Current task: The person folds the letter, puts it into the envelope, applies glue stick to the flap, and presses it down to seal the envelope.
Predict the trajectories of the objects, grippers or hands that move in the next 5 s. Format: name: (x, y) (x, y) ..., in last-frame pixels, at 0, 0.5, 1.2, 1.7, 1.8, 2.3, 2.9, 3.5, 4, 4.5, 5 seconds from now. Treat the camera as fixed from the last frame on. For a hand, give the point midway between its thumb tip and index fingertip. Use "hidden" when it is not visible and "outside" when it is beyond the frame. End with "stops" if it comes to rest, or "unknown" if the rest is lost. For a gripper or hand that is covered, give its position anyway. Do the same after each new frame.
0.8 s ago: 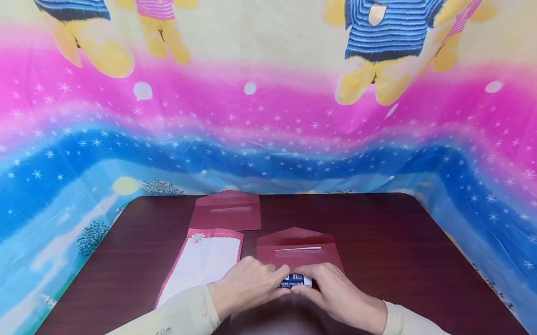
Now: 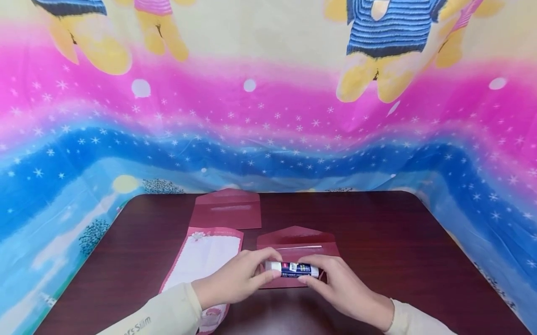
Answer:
blue and white glue stick: (294, 269) (293, 264) (308, 259) (308, 261) (308, 262) (308, 259) (301, 249) (289, 248) stops
translucent glue stick cap: (269, 266) (266, 258) (247, 249) (248, 256) (248, 258) (249, 258) hidden hidden hidden hidden hidden
left hand: (285, 274) (277, 261) (254, 253) (254, 260) (254, 262) (260, 253) (287, 250) (288, 245) stops
right hand: (297, 276) (297, 272) (311, 264) (311, 266) (311, 266) (310, 262) (303, 255) stops

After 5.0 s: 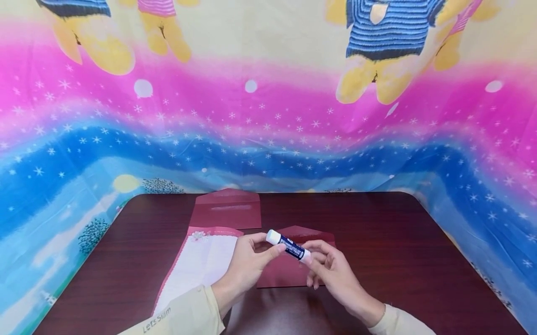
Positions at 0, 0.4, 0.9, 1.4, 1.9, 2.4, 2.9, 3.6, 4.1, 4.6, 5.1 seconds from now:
blue and white glue stick: (289, 246) (289, 244) (290, 244) (290, 248) (303, 242) (308, 242) (309, 243) (307, 237) (302, 234) (295, 239) (290, 240)
left hand: (287, 242) (288, 241) (289, 241) (291, 245) (281, 251) (271, 265) (267, 278) (270, 274) (269, 279) stops
right hand: (305, 255) (305, 254) (305, 253) (302, 253) (315, 248) (321, 245) (323, 245) (319, 235) (314, 228) (301, 233) (288, 239)

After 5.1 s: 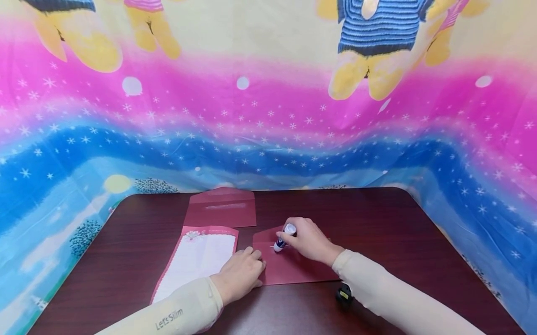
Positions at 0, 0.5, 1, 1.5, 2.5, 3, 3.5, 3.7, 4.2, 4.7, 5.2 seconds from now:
blue and white glue stick: (284, 237) (276, 239) (276, 239) (284, 238) (305, 238) (317, 237) (324, 238) (324, 236) (310, 235) (282, 237) (276, 240)
right hand: (283, 237) (274, 243) (275, 242) (282, 242) (303, 241) (315, 240) (323, 239) (324, 236) (310, 235) (280, 238) (276, 242)

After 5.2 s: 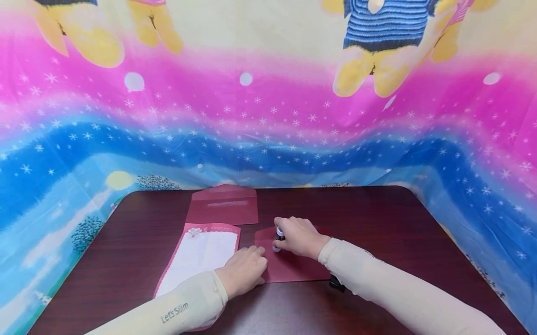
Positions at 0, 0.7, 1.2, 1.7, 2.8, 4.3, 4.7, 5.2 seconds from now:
blue and white glue stick: (279, 238) (294, 237) (307, 237) (318, 237) (328, 236) (327, 230) (322, 230) (310, 231)
left hand: (264, 277) (264, 277) (264, 276) (264, 277) (264, 278) (279, 259) (287, 254) (293, 245)
right hand: (278, 241) (294, 240) (308, 240) (318, 240) (328, 237) (333, 226) (327, 229) (316, 231)

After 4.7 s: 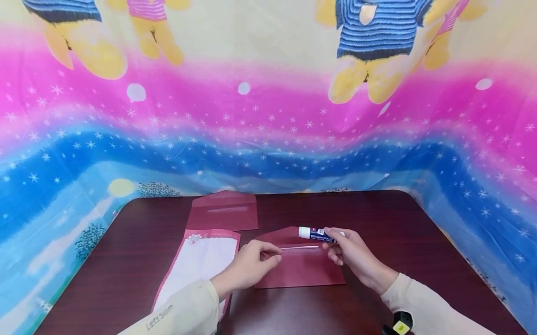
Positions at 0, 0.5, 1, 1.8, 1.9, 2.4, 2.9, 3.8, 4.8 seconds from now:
blue and white glue stick: (320, 234) (308, 235) (297, 241) (290, 243) stops
left hand: (286, 258) (291, 249) (295, 238) (289, 235) (289, 235) (288, 237) (286, 237) (287, 239) (260, 244)
right hand: (325, 233) (314, 235) (302, 242) (302, 256) stops

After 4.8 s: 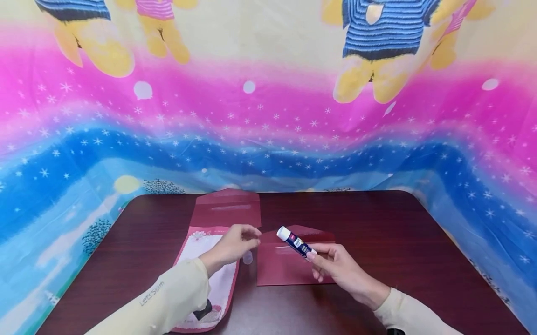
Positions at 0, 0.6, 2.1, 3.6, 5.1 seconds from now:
blue and white glue stick: (295, 243) (295, 245) (291, 252) (285, 260) (285, 272)
translucent glue stick cap: (248, 258) (248, 256) (264, 249) (264, 261) (269, 268)
left hand: (263, 242) (255, 259) (270, 251) (270, 264) (273, 268)
right hand: (306, 254) (305, 254) (300, 256) (290, 262) (280, 277)

